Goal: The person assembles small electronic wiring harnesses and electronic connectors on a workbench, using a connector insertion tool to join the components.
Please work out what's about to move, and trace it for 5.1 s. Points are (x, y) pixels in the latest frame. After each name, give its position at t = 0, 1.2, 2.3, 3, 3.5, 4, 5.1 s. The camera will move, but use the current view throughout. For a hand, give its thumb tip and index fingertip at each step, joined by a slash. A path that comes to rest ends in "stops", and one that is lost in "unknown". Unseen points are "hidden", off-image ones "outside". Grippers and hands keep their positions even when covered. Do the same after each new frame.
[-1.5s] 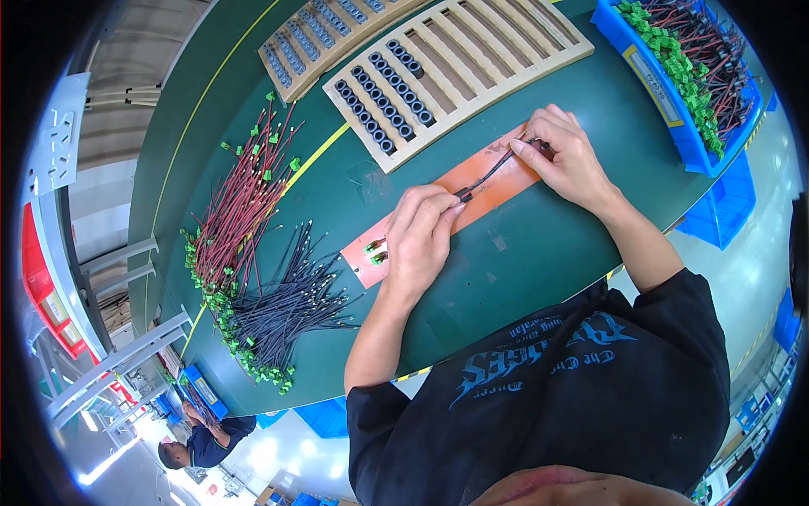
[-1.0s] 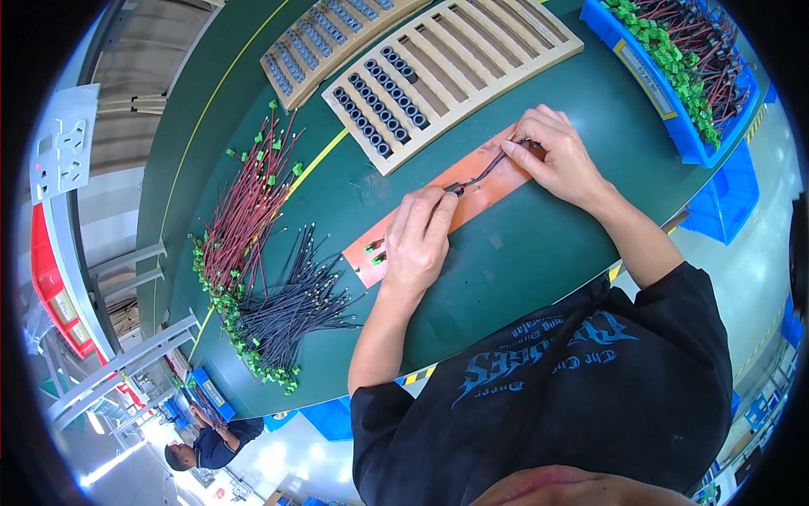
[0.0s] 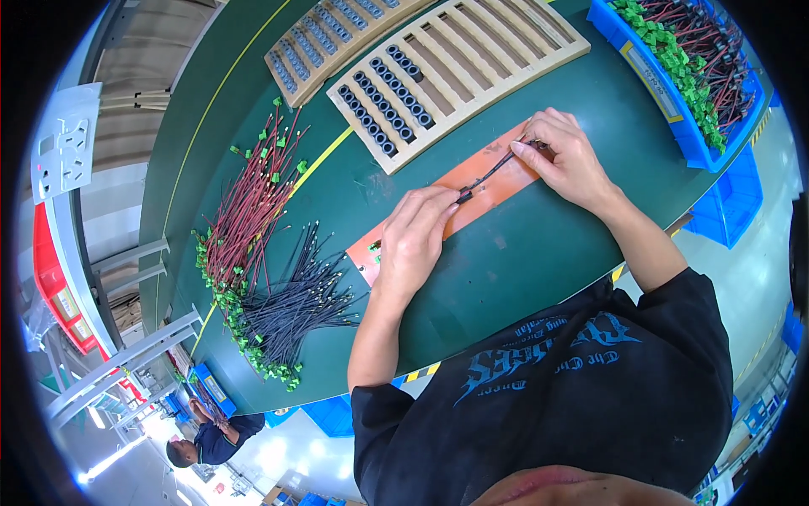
left hand: (449, 207)/(452, 192) (454, 201)/(460, 192) (472, 206)/(460, 192) (462, 217)/(464, 204) (464, 206)/(456, 187) (445, 206)/(446, 197) (453, 200)/(448, 193)
right hand: (517, 147)/(532, 150) (507, 150)/(517, 147) (509, 165)/(515, 159) (504, 169)/(514, 163) (511, 148)/(523, 147) (512, 152)/(525, 150) (476, 173)/(480, 166)

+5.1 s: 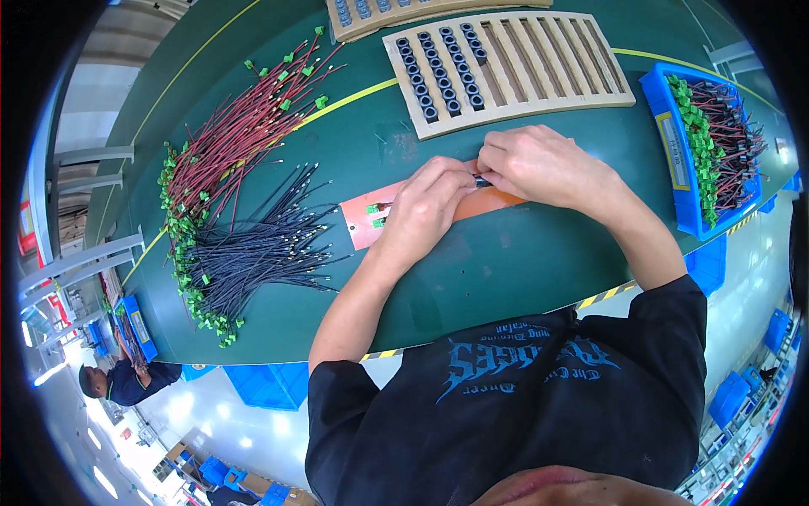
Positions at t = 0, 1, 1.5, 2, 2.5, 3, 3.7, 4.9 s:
red and black wire harness with ferrite core and green connectors: (479, 181) (481, 187) (477, 189) (480, 188) (488, 185) (491, 182) (492, 184) (492, 194)
left hand: (467, 191)/(467, 182) (487, 195)/(486, 180) (479, 195)/(477, 182) (482, 194)/(481, 181) (491, 195)/(490, 170) (475, 198)/(469, 174) (478, 192)/(478, 183) (483, 198)/(478, 191)
right hand: (499, 173)/(504, 168) (531, 184)/(537, 171) (522, 183)/(529, 175) (524, 183)/(534, 174) (538, 188)/(541, 167) (522, 179)/(528, 155) (498, 193)/(491, 172) (497, 193)/(500, 178)

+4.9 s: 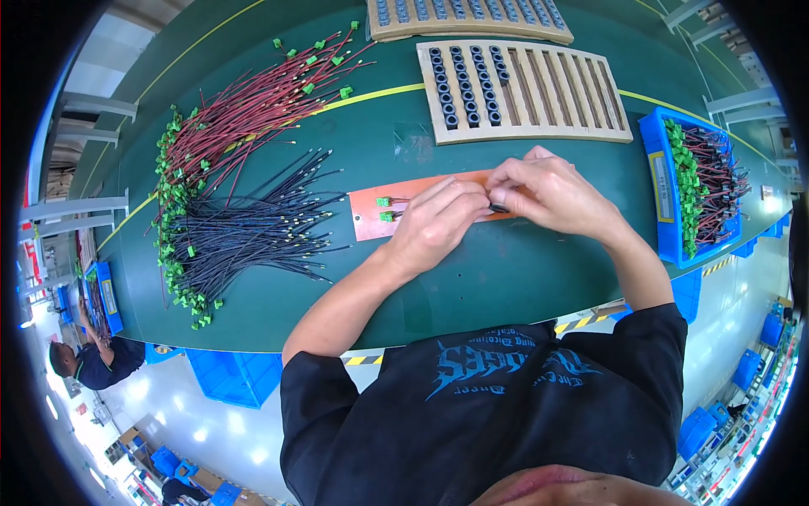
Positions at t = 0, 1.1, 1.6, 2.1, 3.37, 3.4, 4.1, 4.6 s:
red and black wire harness with ferrite core and green connectors: (494, 205) (497, 191) (487, 200) (477, 193) (485, 206) (486, 205) (490, 185) (483, 198)
left hand: (485, 209)/(482, 201) (480, 220)/(481, 183) (490, 209)/(493, 188) (488, 200)/(483, 183) (483, 215)/(483, 195) (483, 213)/(483, 193) (409, 140)/(411, 129) (461, 211)/(465, 179)
right hand: (500, 205)/(504, 192) (543, 179)/(549, 171) (541, 184)/(546, 177) (584, 173)/(578, 147) (531, 175)/(537, 181) (531, 176)/(539, 183) (542, 167)/(545, 168) (536, 176)/(543, 178)

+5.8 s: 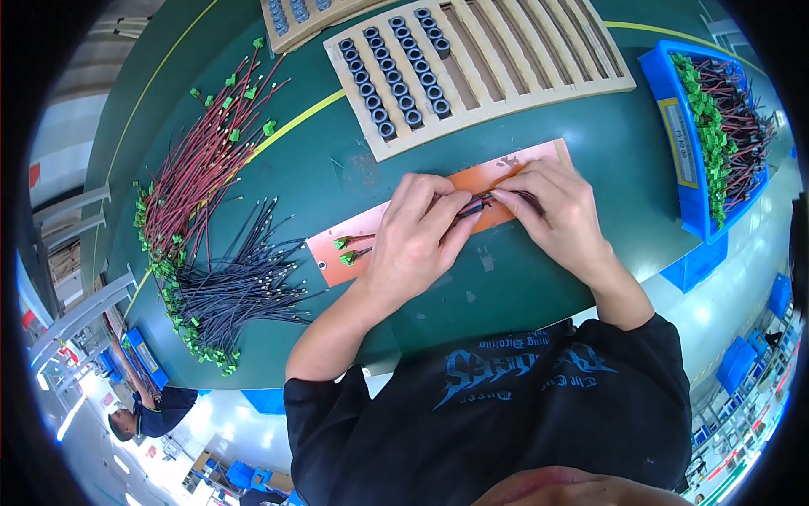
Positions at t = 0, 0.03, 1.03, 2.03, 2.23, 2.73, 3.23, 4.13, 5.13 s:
red and black wire harness with ferrite core and green connectors: (471, 206) (471, 206) (474, 199) (465, 215) (468, 210) (466, 205) (462, 206) (465, 207) (509, 172)
left hand: (470, 216)/(467, 197) (470, 215)/(467, 196) (467, 211)/(466, 189) (470, 224)/(457, 211) (469, 220)/(461, 204) (465, 219)/(460, 187) (461, 218)/(458, 196) (464, 217)/(462, 194) (508, 172)/(503, 180)
right hand: (502, 196)/(509, 186) (502, 193)/(510, 185) (497, 193)/(508, 187) (493, 198)/(500, 196) (495, 194)/(502, 194) (517, 174)/(526, 173) (527, 170)/(538, 175) (529, 172)/(533, 165) (546, 167)/(528, 166)

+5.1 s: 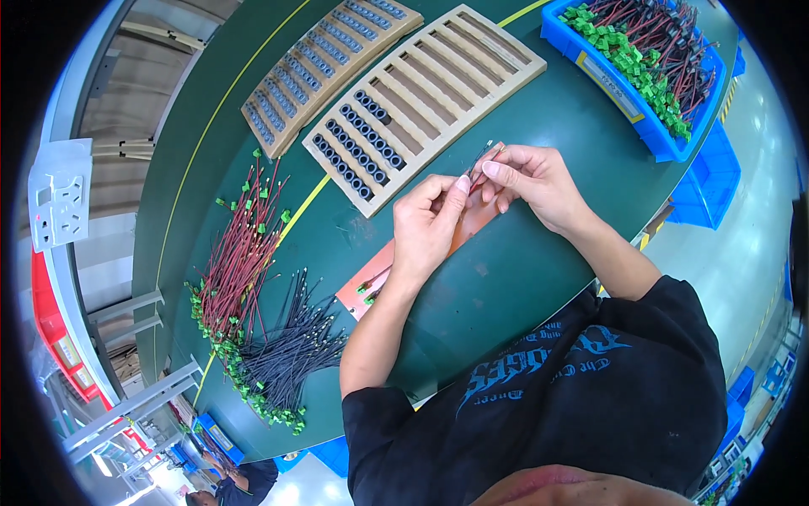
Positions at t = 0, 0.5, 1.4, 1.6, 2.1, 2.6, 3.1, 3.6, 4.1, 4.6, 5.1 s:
red and black wire harness with ferrite core and green connectors: (465, 183) (467, 192) (449, 222) (445, 225) (431, 232) (438, 262) (451, 273) (708, 108) (694, 92) stops
left hand: (464, 185)/(467, 193) (472, 194)/(472, 196) (452, 229)/(445, 210) (452, 231)/(444, 212) (445, 235)/(431, 211) (442, 269)/(437, 246) (449, 275)/(454, 258) (488, 286)/(469, 254) (492, 283)/(492, 268) (496, 285)/(496, 275) (497, 285)/(497, 275)
right hand: (489, 166)/(477, 172) (487, 167)/(475, 176) (481, 159)/(497, 163) (479, 154)/(499, 165) (487, 155)/(486, 174) (483, 173)/(478, 189) (477, 202)/(467, 208) (729, 97)/(713, 82) (704, 82)/(702, 77) stops

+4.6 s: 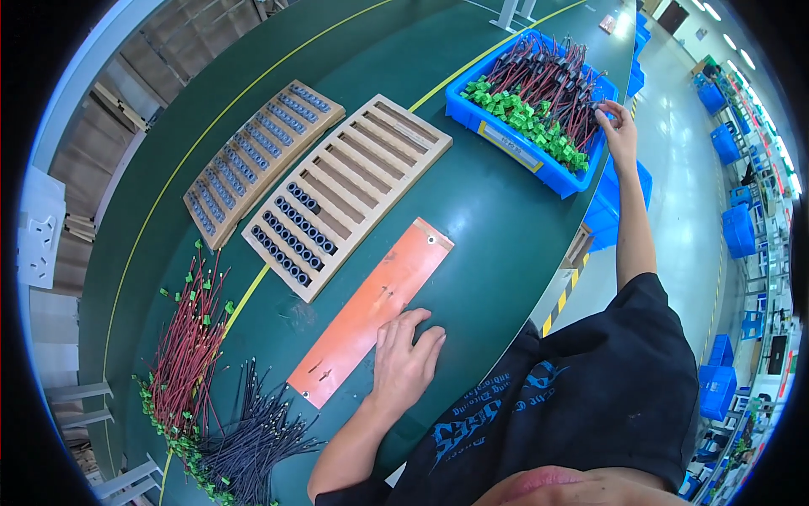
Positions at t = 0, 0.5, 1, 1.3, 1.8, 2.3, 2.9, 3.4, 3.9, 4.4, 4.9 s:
red wire with green connector: hidden hidden hidden hidden hidden hidden outside (221, 486) (148, 477) (203, 421) (131, 459)
left hand: (440, 341)/(438, 332) (441, 341)/(439, 332) (438, 344)/(437, 334) (444, 339)/(439, 329) (447, 335)/(443, 326) (446, 325)/(443, 318) (228, 372)/(221, 367) (201, 483)/(216, 486) (145, 462)/(140, 456) (228, 391)/(220, 382) (130, 454)/(128, 451)
right hand: (597, 111)/(600, 102) (596, 113)/(597, 103) (696, 401)/(670, 415) (687, 420)/(718, 436) (675, 394)/(707, 415) (320, 186)/(310, 168) (320, 170)/(321, 160) (321, 171)/(323, 162) (312, 169)/(315, 156) (311, 172)/(318, 160) (316, 173)/(324, 159)

